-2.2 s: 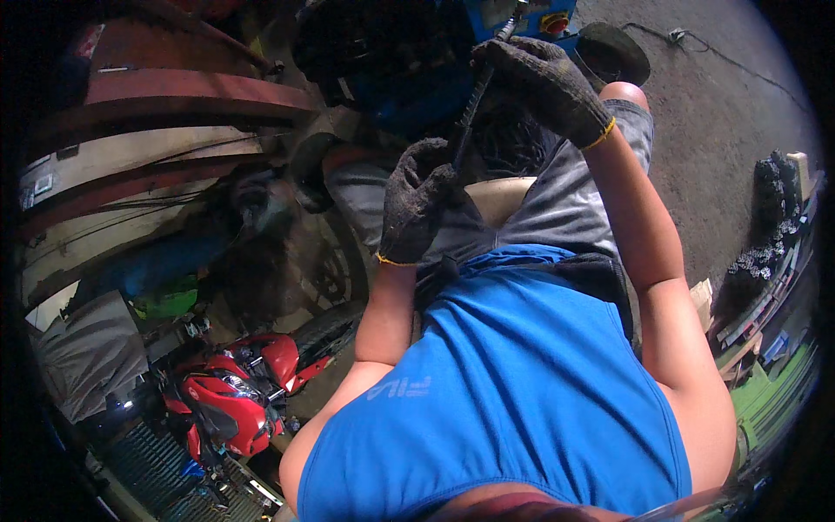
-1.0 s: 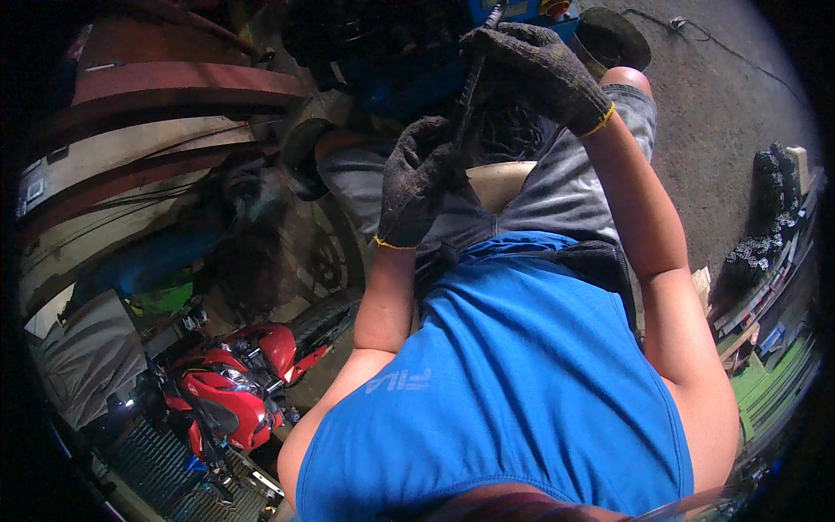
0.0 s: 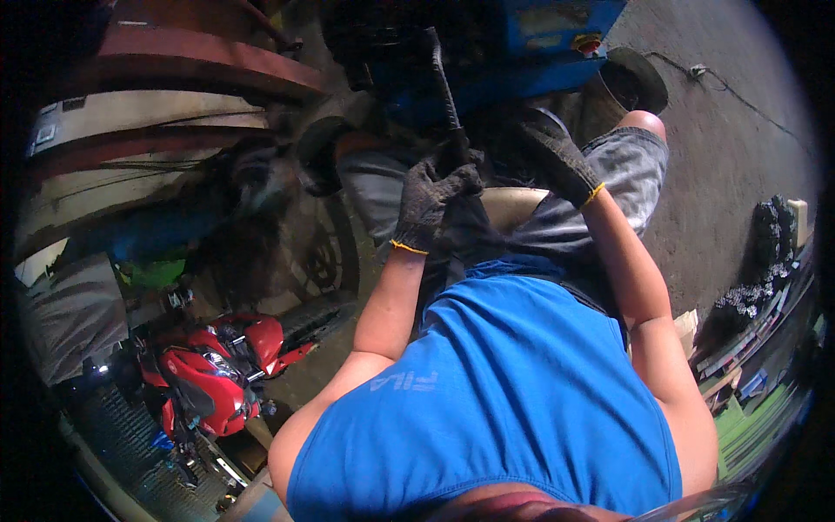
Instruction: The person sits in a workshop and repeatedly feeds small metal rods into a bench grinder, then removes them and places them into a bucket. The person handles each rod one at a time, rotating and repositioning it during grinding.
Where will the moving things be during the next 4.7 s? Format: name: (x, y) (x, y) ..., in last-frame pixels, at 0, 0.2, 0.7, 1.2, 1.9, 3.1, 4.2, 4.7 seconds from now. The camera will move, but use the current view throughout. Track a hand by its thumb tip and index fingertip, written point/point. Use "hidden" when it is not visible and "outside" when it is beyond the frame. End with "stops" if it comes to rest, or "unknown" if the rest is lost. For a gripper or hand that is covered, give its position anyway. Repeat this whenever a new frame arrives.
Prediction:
ribbed metal rod with sleeve: (447, 98) (442, 91) (442, 93) (424, 76) (414, 62) hidden hidden hidden
left hand: (475, 173)/(470, 145) (469, 171)/(463, 142) (466, 163)/(463, 144) (445, 133)/(441, 114) (431, 99)/(427, 81) (417, 39)/(400, 24) stops
right hand: (519, 140)/(508, 123) (518, 155)/(506, 135) (529, 148)/(522, 133) (530, 146)/(525, 125) (531, 146)/(524, 135) (543, 25)/outside stops

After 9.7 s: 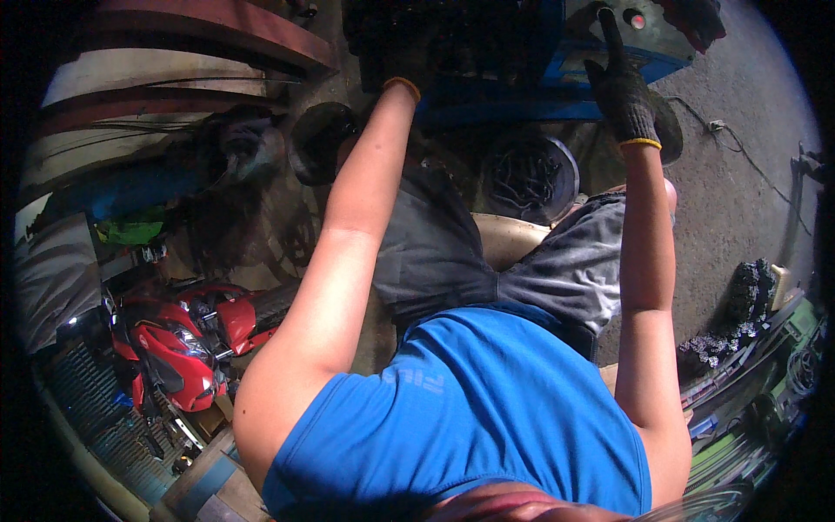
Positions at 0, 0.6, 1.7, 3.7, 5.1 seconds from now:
right hand: (589, 61)/(606, 15) (593, 62)/(608, 15) (589, 60)/(604, 12) (590, 66)/(605, 21) (618, 63)/(636, 25)

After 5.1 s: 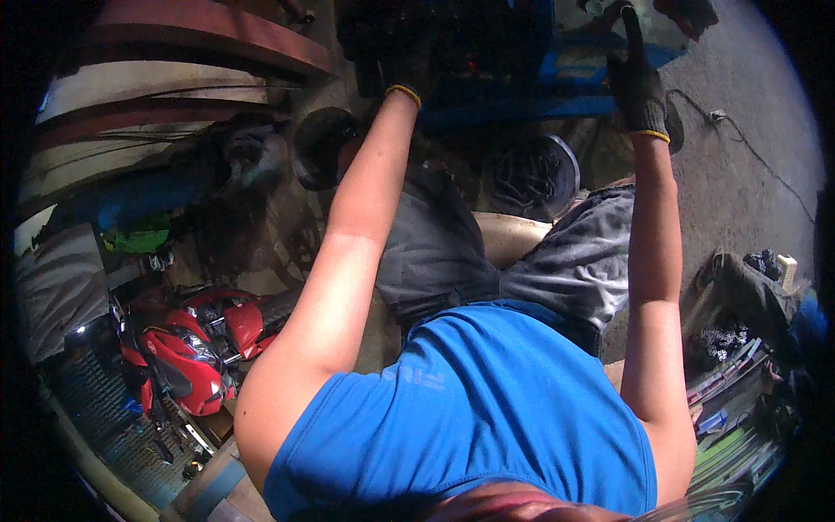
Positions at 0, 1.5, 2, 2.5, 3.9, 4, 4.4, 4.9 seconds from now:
ribbed metal rod with sleeve: hidden hidden hidden (448, 83) (521, 152) (517, 148) (490, 135) (495, 141)
left hand: (440, 43)/(433, 17) (450, 46)/(445, 27) (454, 72)/(448, 51) (467, 147)/(472, 121) (490, 197)/(494, 185) (489, 198)/(493, 184) (479, 180)/(487, 169) (482, 175)/(494, 175)
right hand: (613, 55)/(629, 17) (610, 55)/(630, 16) (611, 52)/(629, 15) (605, 52)/(622, 15) (553, 113)/(547, 102) (549, 108)/(546, 95) (585, 40)/(608, 7) (586, 50)/(608, 8)

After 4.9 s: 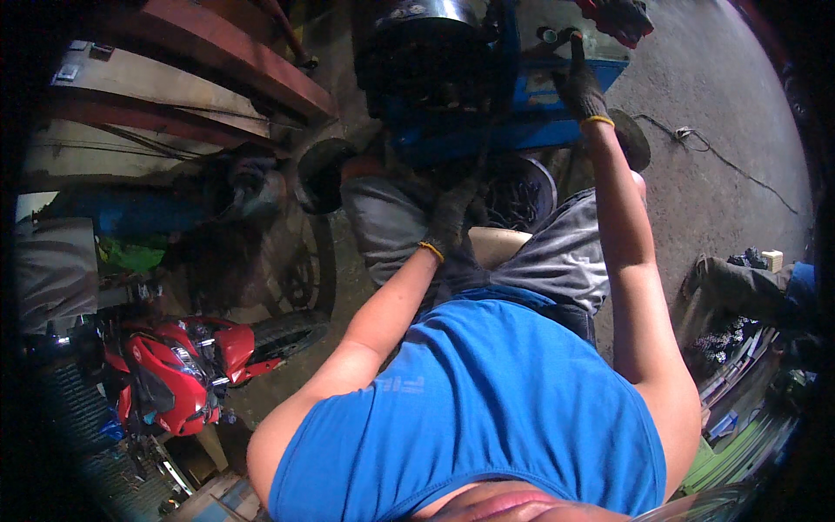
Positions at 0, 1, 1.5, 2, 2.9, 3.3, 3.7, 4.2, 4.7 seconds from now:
short metal rod: hidden (627, 258) (637, 150) hidden hidden hidden hidden hidden hidden
short hollow metal sleeve: hidden hidden hidden hidden hidden (278, 132) (458, 164) (463, 171) hidden
left hand: (473, 186)/(483, 187) (448, 102)/(454, 90) (304, 141)/(310, 133) (318, 192)/(318, 193) (329, 192)/(328, 191) (273, 141)/(275, 134) (438, 159)/(444, 150) (454, 157)/(458, 152) (445, 168)/(454, 149)
right hand: (553, 77)/(567, 39) (624, 251)/(626, 260) (638, 173)/(631, 174) (640, 227)/(637, 230) (687, 234)/(690, 225) (524, 180)/(521, 173) (503, 209)/(507, 203) (490, 212)/(495, 207) (504, 176)/(501, 170)

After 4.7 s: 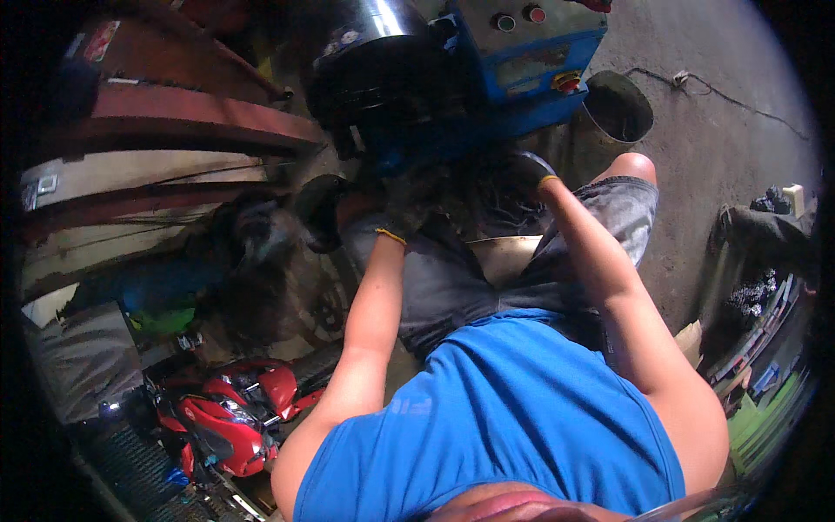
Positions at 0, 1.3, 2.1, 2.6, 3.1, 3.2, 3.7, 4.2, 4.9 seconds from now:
short hollow metal sleeve: hidden (461, 199) (419, 167) (445, 188) (470, 209) (474, 214) (490, 225) (486, 223) (480, 220)
ribbed metal rod: hidden (542, 141) (538, 151) (576, 112) (529, 160) (526, 162) (523, 160) (515, 161) (507, 161)
left hand: (435, 189)/(439, 166) (469, 215)/(463, 191) (434, 180)/(425, 169) (452, 209)/(444, 182) (474, 236)/(471, 201) (477, 241)/(472, 205) (486, 251)/(484, 217) (482, 251)/(481, 220) (482, 244)/(477, 214)
right hand: (500, 178)/(497, 170) (544, 157)/(532, 140) (543, 153)/(532, 140) (566, 123)/(570, 99) (547, 139)/(545, 85) (548, 133)/(543, 82) (565, 92)/(529, 83) (517, 132)/(520, 80) (510, 139)/(515, 92)

